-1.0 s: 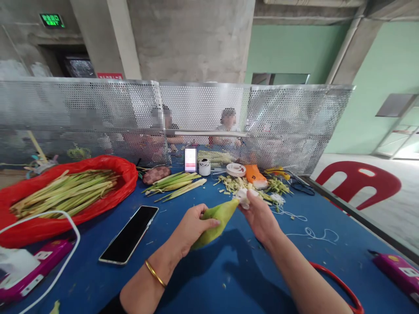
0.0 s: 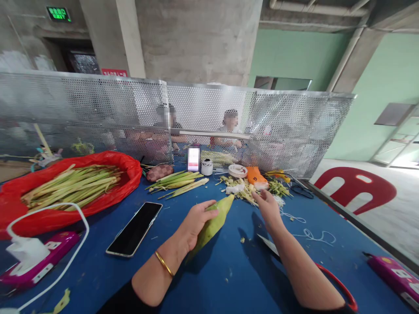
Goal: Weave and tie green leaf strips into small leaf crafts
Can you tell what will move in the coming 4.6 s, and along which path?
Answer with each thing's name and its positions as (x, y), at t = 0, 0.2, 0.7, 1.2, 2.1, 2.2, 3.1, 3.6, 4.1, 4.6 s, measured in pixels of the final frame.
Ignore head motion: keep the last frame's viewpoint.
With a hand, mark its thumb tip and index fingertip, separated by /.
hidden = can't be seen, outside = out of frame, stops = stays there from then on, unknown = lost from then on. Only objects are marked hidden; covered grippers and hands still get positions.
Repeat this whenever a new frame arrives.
green corn husk leaf: (211, 226) (215, 216) (223, 229) (217, 218) (200, 222) (200, 222) (197, 220) (198, 221) (200, 225) (206, 235)
crumpled white tissue: (235, 188) (235, 188) (235, 188) (235, 188) (235, 188) (235, 188) (211, 274) (228, 198) (225, 221) (215, 208)
red and yellow handled scissors: (318, 274) (318, 274) (303, 270) (301, 270) (299, 254) stops
left hand: (222, 211)/(220, 201) (219, 225)/(221, 198) (221, 236)/(222, 229) (217, 217)/(218, 215) (211, 202)/(211, 201) (211, 201)/(211, 201) (204, 199)/(205, 200) (205, 201)/(206, 204) (208, 203)/(206, 204) unknown
right hand: (251, 189)/(250, 186) (264, 228)/(261, 215) (316, 285)/(299, 261) (319, 285)/(301, 253) (246, 235)/(231, 228) (245, 228)/(237, 226) (223, 272)/(211, 276) (235, 204)/(230, 201) (239, 213)/(231, 211) (222, 215)/(212, 206)

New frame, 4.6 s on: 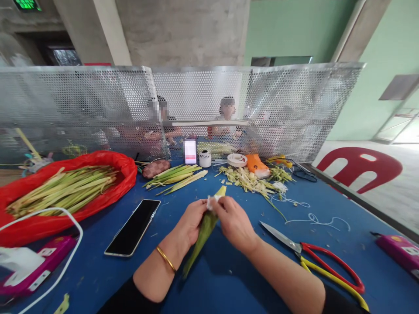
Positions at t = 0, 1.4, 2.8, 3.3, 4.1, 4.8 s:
green corn husk leaf: (206, 229) (208, 231) (221, 222) (213, 219) (204, 195) (220, 206)
crumpled white tissue: (212, 202) (218, 210) hidden (266, 185) (213, 212) (232, 194)
right hand: (221, 208)/(211, 199) (214, 220)/(207, 218) (232, 201)/(234, 200) (264, 177)/(267, 176) (220, 219)/(210, 202) (230, 206)/(224, 193)

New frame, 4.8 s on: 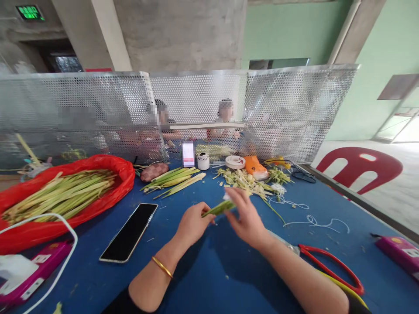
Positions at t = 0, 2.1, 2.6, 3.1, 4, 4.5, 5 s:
green corn husk leaf: (216, 209) (212, 213) (214, 214) (212, 211) (215, 219) (212, 217) (200, 206)
crumpled white tissue: (228, 197) (254, 187) stops
red and yellow handled scissors: (308, 256) (308, 256) (299, 263) (264, 268) (247, 265) (243, 256) (254, 228)
short pale husk tip: hidden hidden hidden hidden hidden (229, 201) (203, 193)
left hand: (212, 214)/(211, 217) (222, 217)/(215, 222) (218, 217)/(222, 220) (218, 218)/(220, 206) (224, 224)/(228, 220) (220, 222)/(223, 216) unknown
right hand: (227, 209)/(221, 196) (279, 233)/(278, 223) (313, 271)/(291, 234) (271, 289)/(254, 241) (247, 254)/(243, 244) (251, 249)/(244, 247) (259, 222)/(258, 215)

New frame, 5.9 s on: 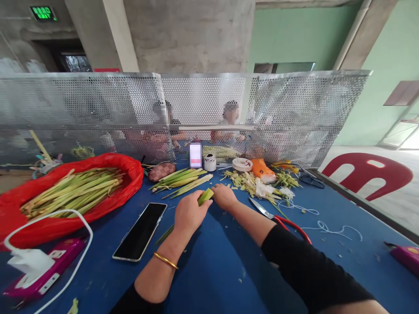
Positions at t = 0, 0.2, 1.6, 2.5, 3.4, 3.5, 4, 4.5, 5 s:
green corn husk leaf: (202, 198) (206, 201) (231, 199) (230, 204) (255, 227) (267, 252) (237, 258) (242, 260) (240, 267)
left hand: (209, 201)/(207, 196) (212, 203)/(211, 197) (232, 208)/(228, 208) (226, 218)/(227, 206) (252, 222)/(238, 215) (249, 209)/(245, 207) (242, 220)/(245, 214) (242, 215)/(238, 217) (243, 214)/(239, 221)
right hand: (209, 196)/(210, 190) (226, 180)/(228, 173) (241, 219)/(238, 222) (245, 232)/(231, 227) (249, 224)/(254, 222) (258, 221)/(250, 216) (247, 218)/(242, 215) (242, 218)/(244, 217) (241, 217)/(244, 220)

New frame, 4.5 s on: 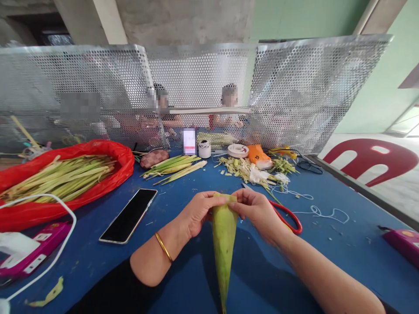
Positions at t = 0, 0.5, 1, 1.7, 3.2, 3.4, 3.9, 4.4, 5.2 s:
green corn husk leaf: (224, 244) (221, 251) (221, 249) (223, 246) (222, 239) (219, 230) (216, 222) (206, 229) (223, 240)
narrow green husk strip: hidden hidden hidden (230, 204) (224, 204) (227, 207) (243, 195) (298, 205) (230, 190)
left hand: (228, 200)/(225, 202) (229, 199)/(225, 206) (229, 196)/(224, 206) (225, 191)/(219, 201) (213, 184)/(210, 195) (213, 184)/(210, 194) (212, 184)/(211, 194) (208, 182)/(205, 192) (231, 195)/(226, 203)
right hand: (227, 203)/(231, 202) (226, 202)/(230, 205) (226, 204)/(229, 204) (225, 205)/(230, 209) (219, 220)/(222, 220) (220, 216)/(223, 215) (237, 205)/(238, 204) (276, 178)/(272, 185) (223, 208)/(228, 203)

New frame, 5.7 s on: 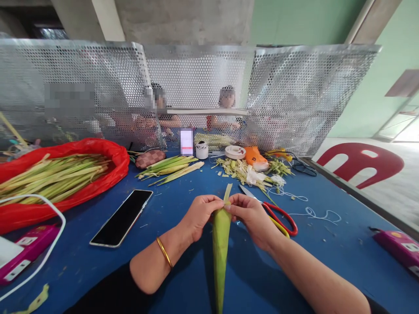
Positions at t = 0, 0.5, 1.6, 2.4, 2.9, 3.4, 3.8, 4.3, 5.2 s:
green corn husk leaf: (221, 249) (220, 250) (217, 254) (218, 248) (217, 244) (214, 240) (211, 231) (207, 235) (224, 256)
narrow green husk strip: hidden hidden (223, 206) (222, 208) (223, 208) (221, 205) (229, 211) (231, 207) (233, 192)
left hand: (227, 203)/(226, 209) (225, 200)/(223, 207) (221, 196)/(219, 203) (216, 192)/(216, 201) (212, 190)/(213, 198) (209, 187)/(209, 196) (207, 186)/(206, 194) (208, 185)/(207, 194) (230, 203)/(225, 206)
right hand: (224, 205)/(228, 208) (222, 207)/(226, 207) (218, 217)/(221, 214) (216, 221)/(220, 221) (215, 224)/(218, 224) (213, 227)/(218, 229) (226, 235)/(230, 235) (228, 204)/(233, 203) (225, 207)/(227, 206)

